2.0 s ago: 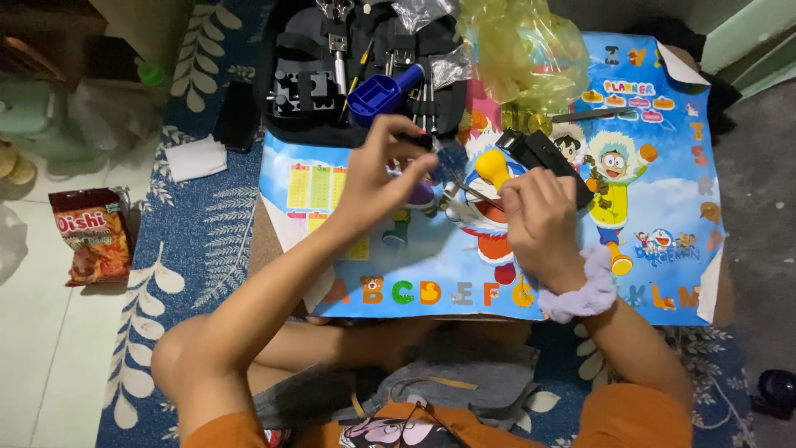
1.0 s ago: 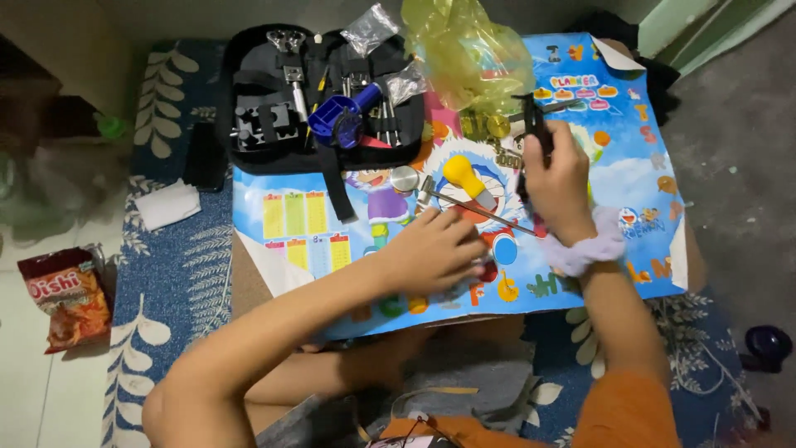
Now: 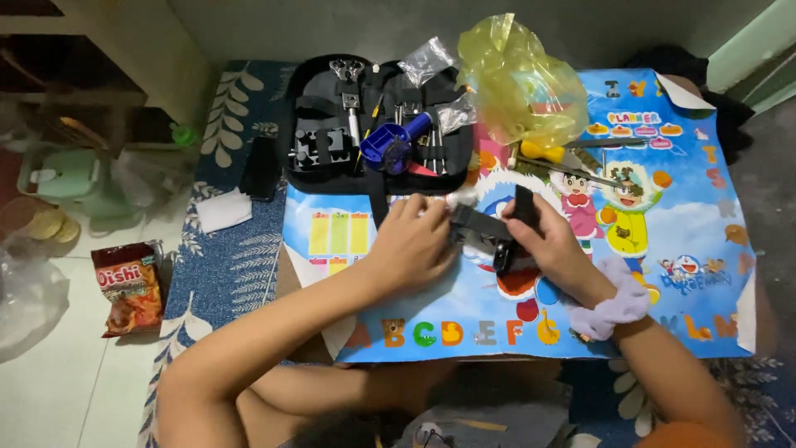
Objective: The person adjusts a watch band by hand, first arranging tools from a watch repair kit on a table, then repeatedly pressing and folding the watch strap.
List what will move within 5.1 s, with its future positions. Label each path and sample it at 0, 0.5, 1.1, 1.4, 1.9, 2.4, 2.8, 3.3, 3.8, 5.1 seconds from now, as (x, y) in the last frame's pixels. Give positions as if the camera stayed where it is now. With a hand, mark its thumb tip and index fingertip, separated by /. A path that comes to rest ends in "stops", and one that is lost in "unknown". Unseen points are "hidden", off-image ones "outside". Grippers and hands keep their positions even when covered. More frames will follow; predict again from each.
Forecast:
black wristwatch with large round dial: (504, 246) (508, 230) (499, 248) (496, 241) (481, 239) (488, 252) (489, 252) (485, 251) (474, 237) (480, 241)
round silver watch case back: (464, 197) (490, 163) stops
left hand: (454, 251)/(446, 219) (487, 248)/(492, 203) (475, 256)/(481, 245) (482, 243)/(481, 240) (478, 245)/(474, 232) (483, 254)/(479, 239) (482, 250)/(483, 240) (477, 245)/(479, 239) (465, 236)/(461, 228) (427, 215)/(407, 211)
right hand: (506, 223)/(502, 215) (533, 202)/(518, 204) (546, 205)/(535, 215) (565, 203)/(557, 215) (547, 193)/(585, 188) (487, 246)/(483, 240) (486, 244)/(497, 245) (486, 250)/(490, 247) (491, 254)/(482, 234) (505, 231)/(518, 215)

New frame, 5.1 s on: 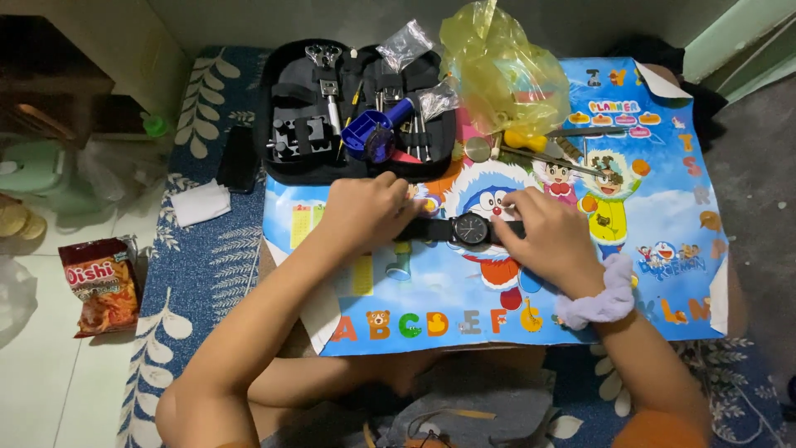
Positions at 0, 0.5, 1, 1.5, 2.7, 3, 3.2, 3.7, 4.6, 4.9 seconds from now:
black wristwatch with large round dial: (470, 229) (476, 231) (475, 243) (467, 264) (471, 266) (471, 257) stops
left hand: (415, 204)/(395, 200) (462, 254)/(464, 239) (465, 265)/(458, 217) (463, 279)/(451, 249) (446, 262)/(449, 253) (457, 261)/(447, 250) (451, 253)/(450, 247) (461, 259)/(445, 244) (459, 255)/(445, 253) (458, 254)/(440, 256)
right hand: (495, 219)/(508, 203) (493, 225)/(476, 205) (493, 232)/(476, 204) (472, 228)/(475, 198) (470, 287)/(478, 247) (475, 272)/(476, 231) (474, 263)/(476, 232) (474, 266)/(474, 234) stops

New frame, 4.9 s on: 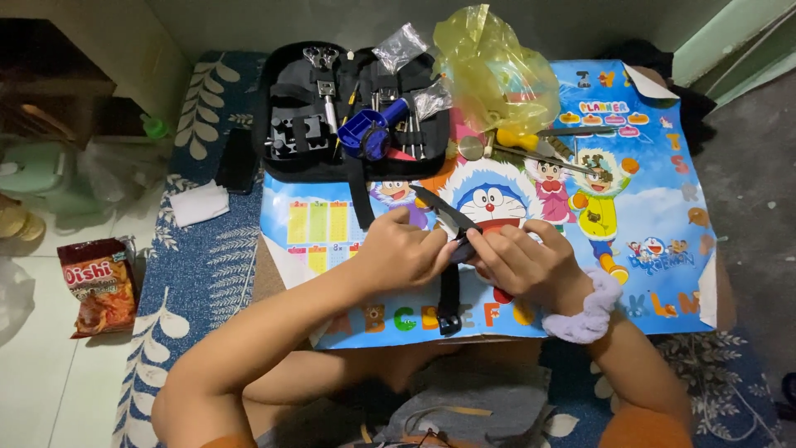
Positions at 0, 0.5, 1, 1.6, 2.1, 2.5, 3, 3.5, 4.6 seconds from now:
left hand: (450, 245)/(433, 248) (446, 240)/(447, 234) (446, 249)/(444, 235) (448, 241)/(443, 233) (444, 237)/(450, 226) (446, 239)/(443, 229) (442, 237)/(448, 231) (441, 235)/(433, 232) (440, 261)/(446, 244)
right hand: (472, 257)/(468, 230) (473, 258)/(470, 223) (470, 259)/(471, 224) (471, 257)/(475, 221) (471, 257)/(476, 220) (470, 257)/(473, 220) (470, 258)/(474, 220) (465, 258)/(467, 235) (480, 235)/(485, 211)

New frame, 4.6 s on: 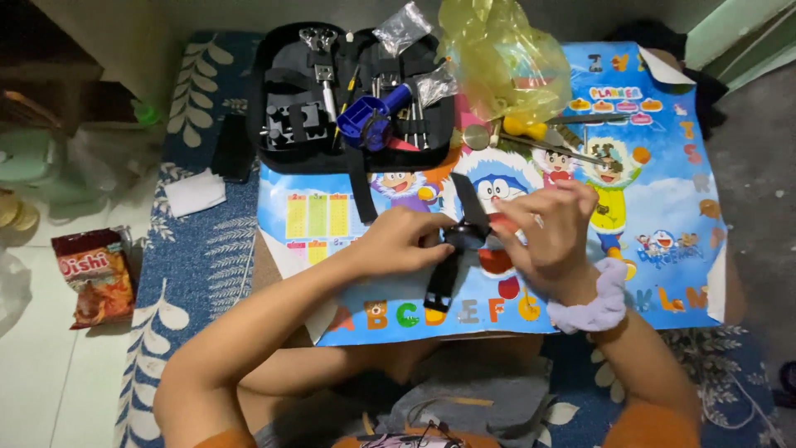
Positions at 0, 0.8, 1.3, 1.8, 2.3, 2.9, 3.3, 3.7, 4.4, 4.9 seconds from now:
black wristwatch with large round dial: (466, 235) (485, 236) stops
left hand: (445, 251)/(451, 232) (465, 257)/(472, 245) (455, 238)/(459, 219) (450, 228)/(458, 218) (452, 233)/(455, 232) (452, 230)/(459, 220) (453, 234)/(453, 238) (445, 236)/(446, 230) (450, 235)/(453, 225) (452, 243)/(453, 228)
right hand: (488, 224)/(493, 199) (485, 252)/(489, 245) (489, 242)/(487, 243) (492, 243)/(487, 250) (492, 244)/(491, 258) (500, 241)/(483, 244) (494, 244)/(484, 254) (495, 241)/(482, 251) (499, 240)/(483, 246) (499, 239)/(480, 244)

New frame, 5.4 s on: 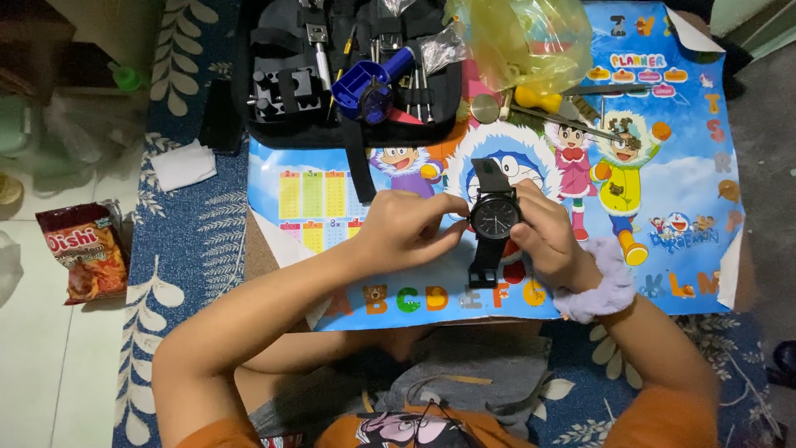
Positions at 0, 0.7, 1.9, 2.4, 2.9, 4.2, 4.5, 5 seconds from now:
left hand: (459, 224)/(466, 210) (467, 228)/(466, 214) (468, 221)/(465, 216) (460, 212)/(462, 222) (459, 209)/(461, 230) (467, 223)/(466, 214) (462, 214)/(454, 230) (463, 218)/(476, 196)
right hand: (514, 222)/(490, 227) (516, 222)/(494, 228) (516, 221)/(495, 231) (509, 223)/(496, 233) (495, 248)/(515, 240) (510, 223)/(508, 228) (504, 224)/(506, 230) (514, 214)/(509, 225)

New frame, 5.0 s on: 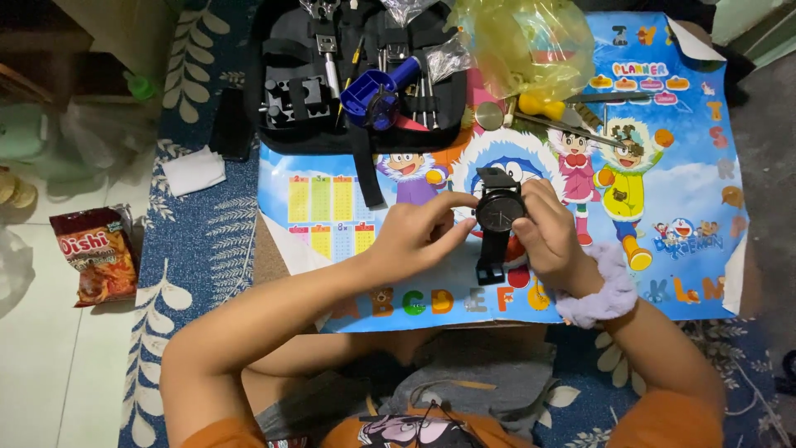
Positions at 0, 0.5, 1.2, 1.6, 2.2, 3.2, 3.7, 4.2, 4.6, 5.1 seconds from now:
left hand: (466, 220)/(479, 199) (467, 216)/(473, 207) (451, 217)/(443, 240) (471, 217)/(470, 209) (460, 209)/(451, 229) (464, 214)/(457, 241) (479, 233)/(464, 210) (467, 219)/(470, 208) (469, 219)/(466, 208) (467, 225)/(469, 236)
right hand: (516, 216)/(512, 228) (518, 213)/(508, 225) (513, 212)/(500, 220) (518, 206)/(507, 220) (506, 211)/(501, 226) (517, 212)/(494, 221) (520, 208)/(501, 225) (520, 208)/(503, 222) (517, 210)/(506, 228) (522, 217)/(503, 233)

